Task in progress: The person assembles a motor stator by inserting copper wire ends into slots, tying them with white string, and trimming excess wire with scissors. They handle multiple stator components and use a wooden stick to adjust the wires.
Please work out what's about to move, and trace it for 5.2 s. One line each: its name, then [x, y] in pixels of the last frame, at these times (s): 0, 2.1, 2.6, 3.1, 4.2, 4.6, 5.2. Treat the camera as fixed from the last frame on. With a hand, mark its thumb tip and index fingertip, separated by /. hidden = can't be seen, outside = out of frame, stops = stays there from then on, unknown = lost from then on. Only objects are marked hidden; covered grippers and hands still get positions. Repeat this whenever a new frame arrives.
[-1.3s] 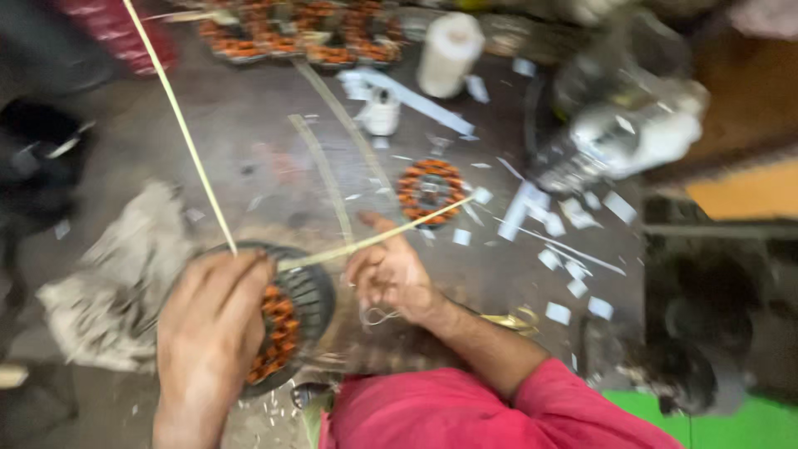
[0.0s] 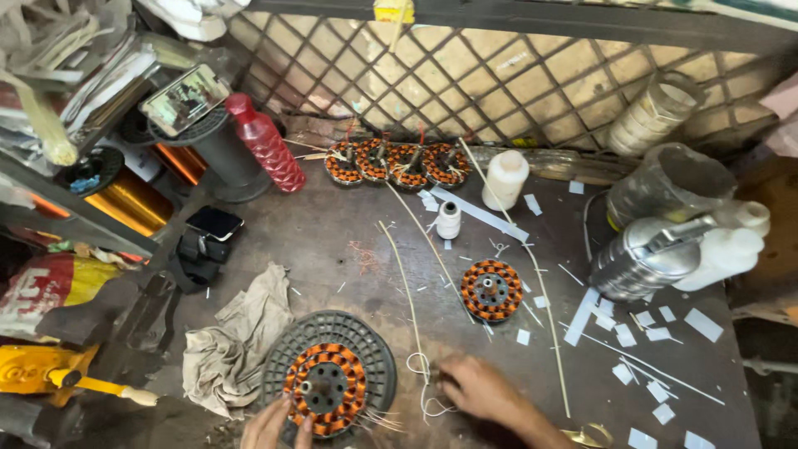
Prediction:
large copper-wound stator: [325, 388] [371, 364] stops
long thin cream sleeve tube: hidden hidden hidden [195, 190] [424, 270] [601, 319] [457, 309]
left hand: [307, 410]/[286, 397] [108, 183]/[118, 181] [93, 186]/[104, 183] [145, 206]/[154, 211] outside outside outside

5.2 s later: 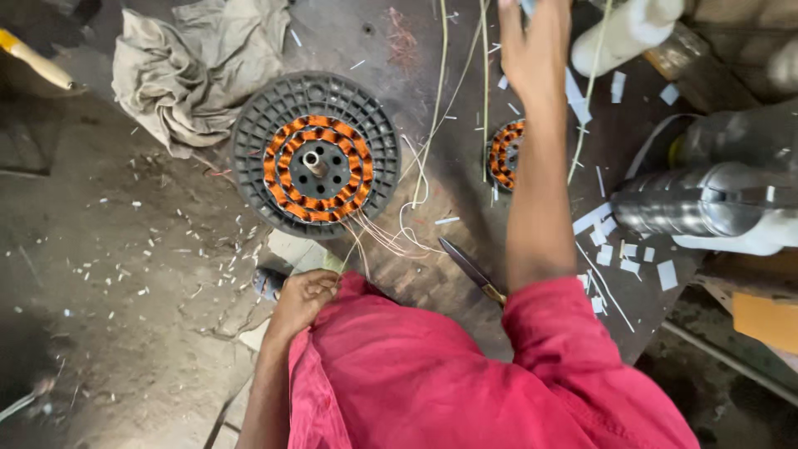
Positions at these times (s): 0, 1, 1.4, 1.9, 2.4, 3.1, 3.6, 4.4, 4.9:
brass-handled scissors: [480, 279] [442, 269] [451, 272] [392, 277] [368, 269] [435, 264] [402, 255] [395, 262] [391, 266]
long thin cream sleeve tube: [436, 128] [441, 110] [441, 119] [423, 146] [436, 135] [441, 130] [429, 134] [414, 123] [416, 127]
left hand: [331, 288]/[338, 274] [336, 265]/[343, 258] [337, 261]/[345, 255] [335, 264]/[345, 260] [331, 265]/[341, 263] [309, 240]/[315, 235] [346, 251]/[351, 243] [347, 258]/[351, 256] [346, 261]/[352, 258]

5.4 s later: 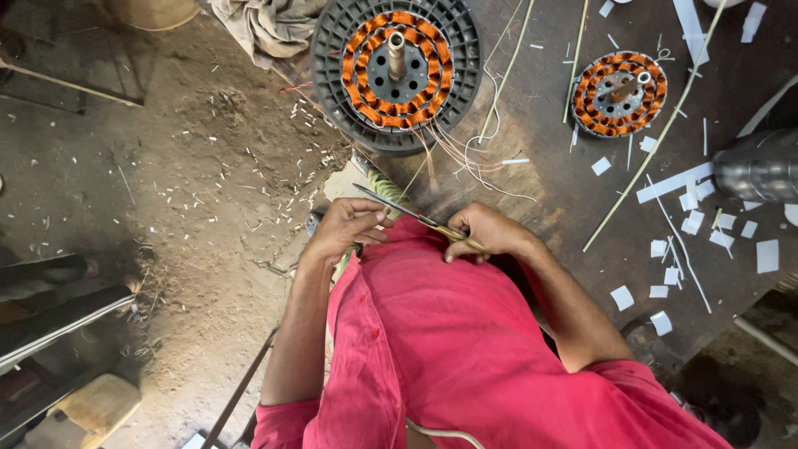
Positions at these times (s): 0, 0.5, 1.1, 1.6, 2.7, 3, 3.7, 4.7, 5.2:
brass-handled scissors: [434, 226] [529, 247] [496, 219] [463, 220] [495, 232] [497, 214] [477, 217] [515, 235] [528, 182]
long thin cream sleeve tube: [483, 65] [500, 74] [500, 74] [494, 45] [501, 36] [501, 36] [502, 26] [508, 12] [508, 12]
left hand: [381, 215]/[386, 212] [400, 193]/[404, 188] [396, 192]/[399, 189] [394, 196]/[398, 194] [378, 204]/[383, 198] [397, 195]/[400, 189] [407, 207]/[410, 200] [504, 232]/[523, 218] unknown
right hand: [448, 261]/[467, 250] [552, 270]/[563, 271] [505, 247]/[523, 247] [474, 251]/[491, 244] [506, 255]/[511, 250] [507, 236]/[519, 242] [484, 247]/[494, 242] [516, 255]/[522, 261] [510, 204]/[519, 219]

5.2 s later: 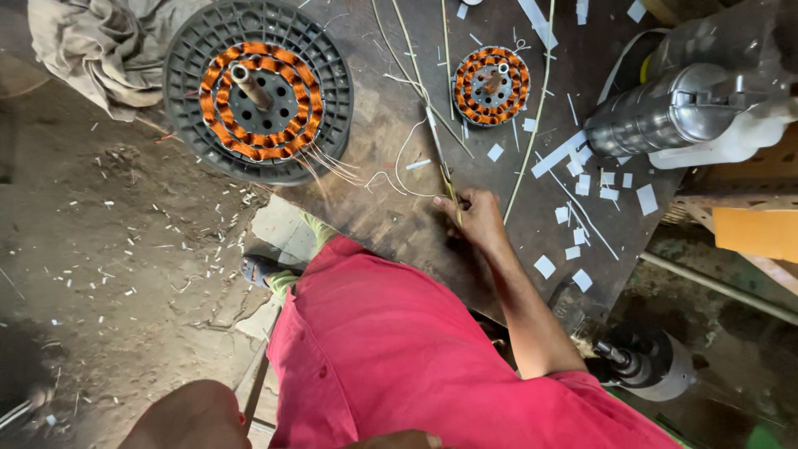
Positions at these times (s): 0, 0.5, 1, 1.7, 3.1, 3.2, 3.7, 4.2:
large copper-wound stator: [261, 101] [261, 101] [261, 101] [281, 108] [323, 138] stops
black ribbed plastic spool: [258, 92] [258, 92] [258, 92] [281, 99] [318, 122] stops
brass-handled scissors: [445, 175] [452, 136] [414, 115] stops
right hand: [437, 198]/[449, 210] [467, 191]/[472, 171] [360, 249]/[357, 238] [420, 112]/[429, 96] [400, 174]/[399, 170] [406, 176]/[404, 173] [457, 172]/[459, 169] [438, 166]/[455, 121]

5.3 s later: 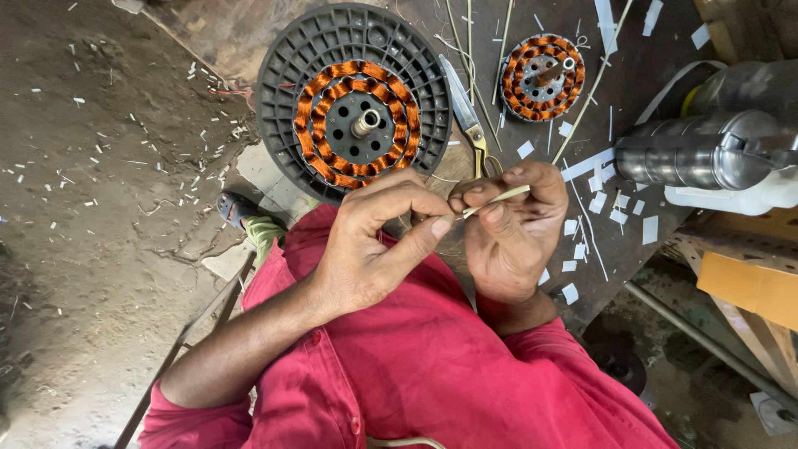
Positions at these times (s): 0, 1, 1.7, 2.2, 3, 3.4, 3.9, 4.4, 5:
large copper-wound stator: [357, 126] [357, 126] [357, 126] [366, 120] [380, 122] [365, 129] [365, 129] [373, 116] [379, 119]
short cream sleeve piece: [496, 200] [489, 193] [467, 178] [516, 170] [426, 177] [398, 179] [398, 179] hidden hidden
left hand: [445, 225]/[443, 218] [439, 201]/[433, 192] [421, 185]/[421, 176] [402, 181]/[413, 165] [408, 191]/[418, 158] [404, 221]/[411, 207] [414, 245]/[416, 231] [374, 200]/[396, 175] [366, 205]/[400, 169]
right hand: [495, 207]/[510, 183] [474, 196]/[506, 171] [457, 179]/[484, 151] [502, 168]/[538, 150] [499, 253]/[504, 243] [466, 220]/[461, 190] [438, 204]/[419, 189] [490, 170]/[497, 165] [418, 205]/[438, 173]

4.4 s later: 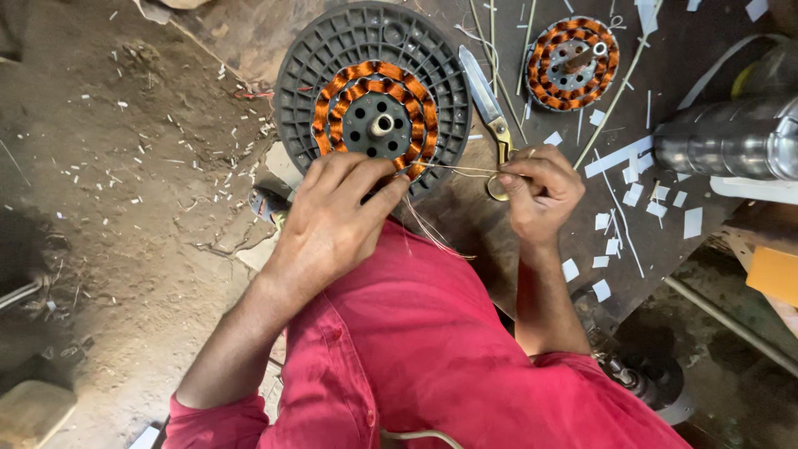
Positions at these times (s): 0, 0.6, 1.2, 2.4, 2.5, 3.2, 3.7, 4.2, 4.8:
large copper-wound stator: [374, 122] [380, 126] [381, 141] [354, 139] stops
short cream sleeve piece: hidden hidden hidden hidden hidden [451, 240] [448, 245] [442, 236] [456, 220]
left hand: [378, 208]/[398, 182] [370, 213]/[402, 176] [381, 213]/[407, 192] [410, 273]/[402, 263] [409, 272]/[403, 262] [410, 271]/[407, 265] [410, 265]/[409, 257] [423, 260]/[407, 231] [399, 239]/[405, 232]
right hand: [500, 171]/[507, 165] [426, 209]/[445, 176] [438, 227]/[436, 225] [467, 254]/[474, 229] [460, 250]/[470, 226] [451, 251]/[459, 219] [454, 251]/[457, 229] [435, 247]/[451, 222] [449, 229]/[460, 210]

